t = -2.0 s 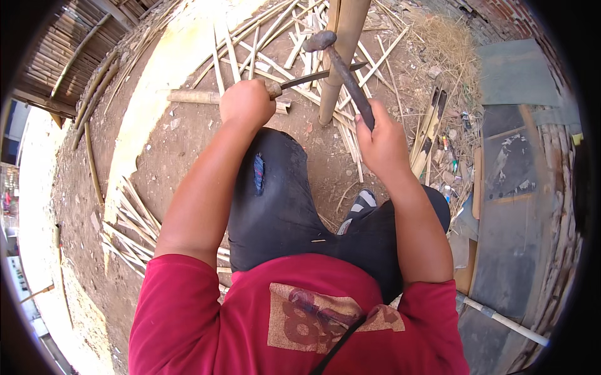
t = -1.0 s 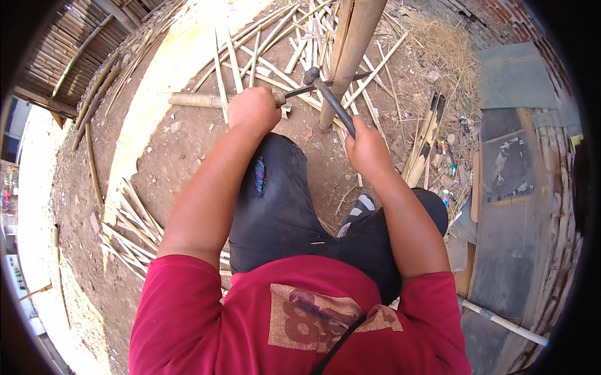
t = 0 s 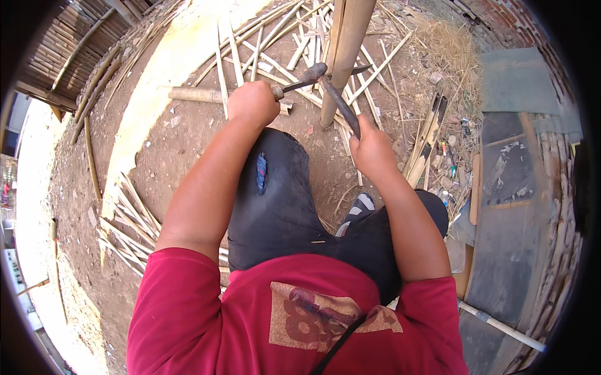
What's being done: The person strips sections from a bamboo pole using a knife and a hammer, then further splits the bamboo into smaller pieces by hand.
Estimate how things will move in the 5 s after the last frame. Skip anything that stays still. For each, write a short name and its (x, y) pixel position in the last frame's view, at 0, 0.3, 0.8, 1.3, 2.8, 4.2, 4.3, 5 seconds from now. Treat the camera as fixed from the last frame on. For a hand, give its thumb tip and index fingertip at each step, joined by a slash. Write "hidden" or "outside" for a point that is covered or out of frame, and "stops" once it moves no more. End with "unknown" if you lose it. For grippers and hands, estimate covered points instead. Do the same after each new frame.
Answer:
hammer with dark handle: (335, 95) (401, 84) (412, 60) (383, 86) (387, 86) (432, 44) (382, 80) (418, 57)
long thick bamboo pole: (344, 50) (341, 50) (340, 51) (342, 51) (341, 38) (329, 46) (335, 41) (328, 48)
right hand: (354, 132)/(359, 118) (403, 133)/(403, 128) (408, 105)/(408, 98) (396, 124)/(400, 118) (399, 116)/(403, 110) (419, 91)/(423, 87) (395, 117)/(399, 115) (407, 98)/(411, 92)

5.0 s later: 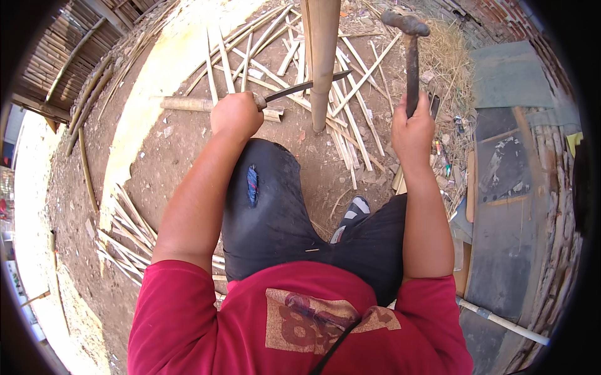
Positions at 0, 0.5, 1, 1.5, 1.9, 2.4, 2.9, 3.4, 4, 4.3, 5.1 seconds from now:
hammer with dark handle: (412, 60) (384, 86) (406, 61) (385, 76) (376, 88) (392, 67) (409, 63) (380, 88) (409, 74) (415, 70) (427, 74)
long knife with wooden handle: (295, 89) (298, 89) (295, 85) (298, 87) (300, 87) (300, 87) (304, 89) (309, 88) (312, 83) (313, 84) (319, 86)
long thick bamboo pole: (321, 53) (321, 41) (316, 42) (321, 50) (320, 46) (326, 50) (331, 54) (333, 49) (341, 59) (344, 59) (352, 60)
left hand: (255, 111)/(247, 108) (255, 109)/(250, 105) (254, 108)/(245, 106) (258, 107)/(251, 104) (259, 111)/(254, 108) (260, 107)/(253, 104) (263, 111)/(259, 107) (266, 105)/(261, 102) (281, 100)/(268, 95) (277, 100)/(270, 95) (280, 102)/(276, 98)
right hand: (401, 103)/(406, 96) (392, 121)/(396, 117) (399, 107)/(404, 100) (387, 120)/(391, 112) (388, 125)/(392, 118) (398, 110)/(400, 102) (400, 105)/(405, 96) (395, 122)/(396, 115) (402, 114)/(407, 108) (407, 108)/(409, 104) (417, 111)/(421, 107)

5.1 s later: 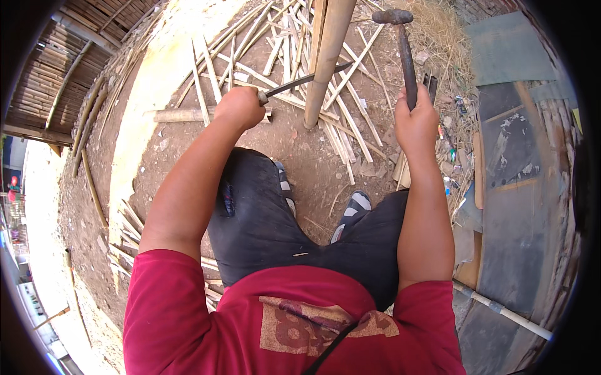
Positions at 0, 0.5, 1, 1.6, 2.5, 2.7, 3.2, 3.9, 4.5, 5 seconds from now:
hammer with dark handle: (407, 54) (378, 69) (362, 91) (400, 56) (357, 92) (376, 65) (369, 76) (380, 75) (367, 76) (377, 74)
long thick bamboo pole: (327, 52) (328, 55) (334, 49) (316, 58) (321, 51) (321, 56) (320, 61) (315, 63) (312, 57) (326, 61)
right hand: (400, 97)/(405, 92) (384, 113)/(389, 105) (375, 125)/(376, 117) (388, 98)/(392, 89) (366, 127)/(370, 118) (374, 108)/(378, 100) (369, 120)/(372, 116) (371, 112)/(376, 108) stops

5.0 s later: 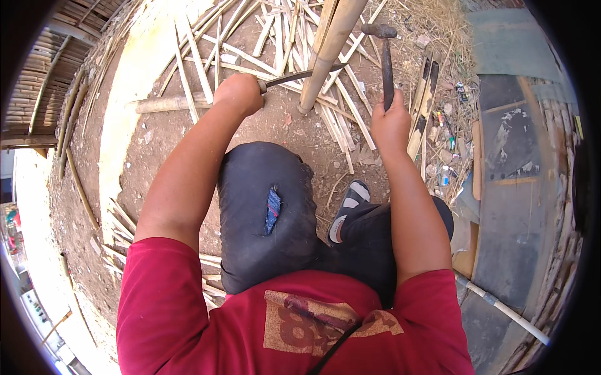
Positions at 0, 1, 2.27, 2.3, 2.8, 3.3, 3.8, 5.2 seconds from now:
hammer with dark handle: (387, 64) (386, 61) (353, 93) (358, 95) (374, 66) (384, 78) (351, 97) (345, 94)
long knife with wooden handle: (294, 77) (288, 84) (290, 91) (290, 95) stops
long thick bamboo pole: (329, 46) (319, 49) (320, 53) (324, 50) (317, 50) (319, 49) (316, 43) (315, 57)
left hand: (252, 98)/(250, 93) (246, 105)/(242, 101) (250, 110)/(249, 107) stops
right hand: (378, 106)/(380, 100) (377, 101)/(381, 97) (365, 117)/(370, 112) (364, 120)/(369, 114) (369, 103)/(374, 98) (366, 115)/(372, 112) (357, 128)/(363, 123) (356, 126)/(361, 121)

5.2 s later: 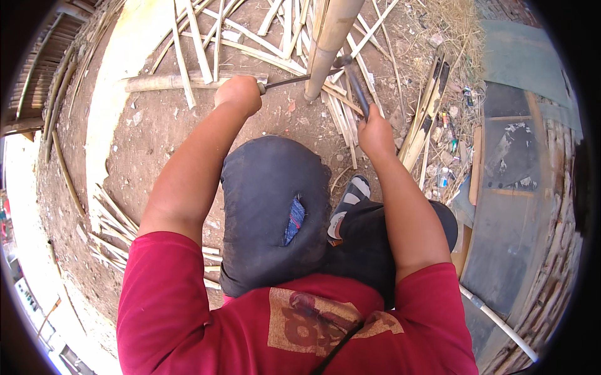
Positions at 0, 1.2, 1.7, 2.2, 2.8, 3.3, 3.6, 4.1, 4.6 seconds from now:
hammer with dark handle: (356, 84) (382, 55) (404, 50) (359, 76) (392, 49) (370, 74) (388, 58) (353, 91) (366, 69)
long knife with wooden handle: (291, 81) (295, 70) (300, 59) (301, 61) (298, 65) (300, 66) (298, 67) (298, 71) (294, 73)
long thick bamboo pole: (329, 41) (330, 28) (332, 36) (336, 32) (332, 38) (335, 38) (333, 41) (334, 40) (327, 44)
left hand: (251, 96)/(249, 93) (263, 90)/(250, 83) (263, 69)/(256, 65) (260, 68)/(258, 66) (258, 74)/(257, 74) (258, 73)/(263, 73) (257, 73)/(260, 73) (260, 75)/(258, 73) (255, 80)/(253, 78)
right hand: (365, 119)/(370, 115) (378, 82)/(381, 87) (384, 77)/(386, 83) (360, 101)/(366, 102) (379, 76)/(382, 80) (360, 104)/(365, 103) (372, 85)/(376, 89) (360, 111)/(365, 109) (363, 100)/(366, 99)

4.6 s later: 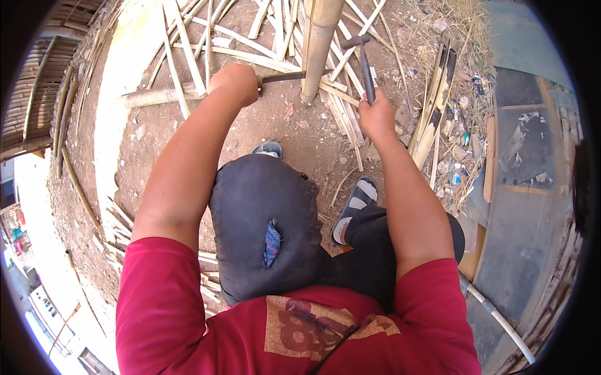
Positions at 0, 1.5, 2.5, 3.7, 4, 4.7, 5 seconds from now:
hammer with dark handle: (365, 66) (338, 64) (317, 81) (314, 92) (347, 88) (364, 55) (364, 72)
left hand: (245, 89)/(244, 87) (255, 87)/(250, 86) (246, 98)/(246, 96) (248, 101)/(248, 98) (244, 108)/(243, 105) (242, 96)/(240, 94) (245, 94)/(244, 92)
right hand: (364, 100)/(368, 98) (335, 109)/(341, 104) (326, 117)/(332, 112) (326, 129)/(331, 121) (366, 125)/(370, 124) (365, 87)/(372, 90) (365, 97)/(372, 99)

